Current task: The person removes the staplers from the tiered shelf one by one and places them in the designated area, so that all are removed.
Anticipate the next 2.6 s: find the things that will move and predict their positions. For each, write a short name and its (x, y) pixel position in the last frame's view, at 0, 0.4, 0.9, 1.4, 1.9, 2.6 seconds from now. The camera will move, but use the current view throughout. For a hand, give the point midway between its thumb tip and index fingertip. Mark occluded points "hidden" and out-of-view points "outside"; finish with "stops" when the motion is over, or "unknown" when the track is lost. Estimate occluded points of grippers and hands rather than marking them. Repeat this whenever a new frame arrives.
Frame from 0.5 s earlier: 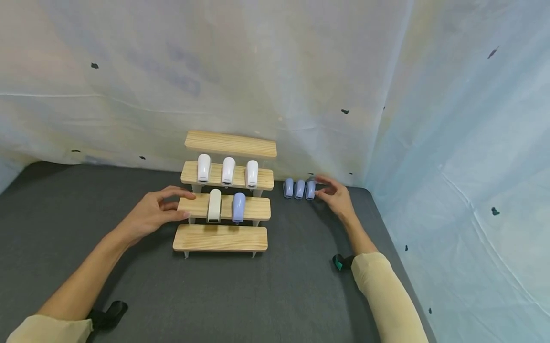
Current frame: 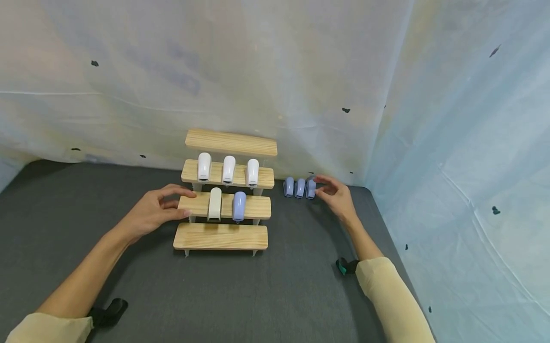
right hand: (313, 185) (310, 185) (303, 182) (297, 181) (283, 180) (267, 176)

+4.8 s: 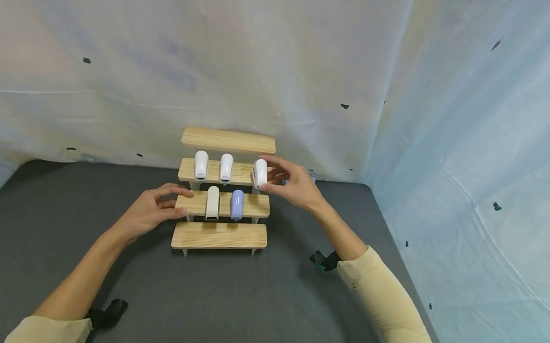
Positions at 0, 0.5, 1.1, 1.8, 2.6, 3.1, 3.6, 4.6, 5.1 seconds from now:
small white stapler: (260, 172) (274, 174) (287, 177) (293, 183) (295, 194) (292, 198) (291, 200) (289, 204) (289, 204)
right hand: (257, 172) (271, 173) (283, 176) (291, 182) (292, 192) (290, 197) (289, 200) stops

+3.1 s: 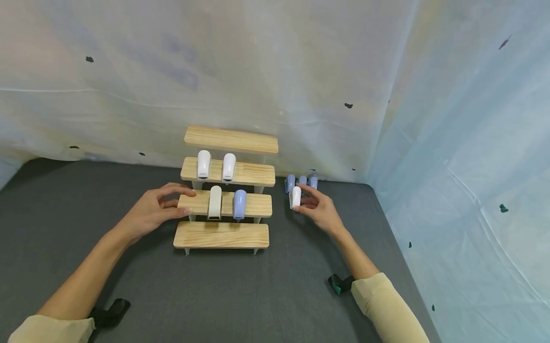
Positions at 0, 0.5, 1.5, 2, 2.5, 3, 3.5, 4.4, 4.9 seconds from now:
right hand: (293, 197) (291, 200) (288, 202) (291, 204) (295, 198) (298, 191) (290, 184) (272, 175) (260, 171)

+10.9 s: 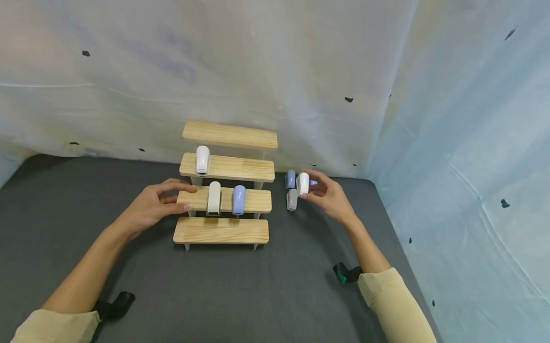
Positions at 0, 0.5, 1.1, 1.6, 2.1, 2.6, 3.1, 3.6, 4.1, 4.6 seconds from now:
small white stapler: (302, 184) (305, 191) (305, 197) (303, 199) stops
right hand: (299, 184) (302, 190) (303, 196) (301, 197) (301, 199) (307, 192) (309, 181) (298, 174) (282, 170) (262, 167)

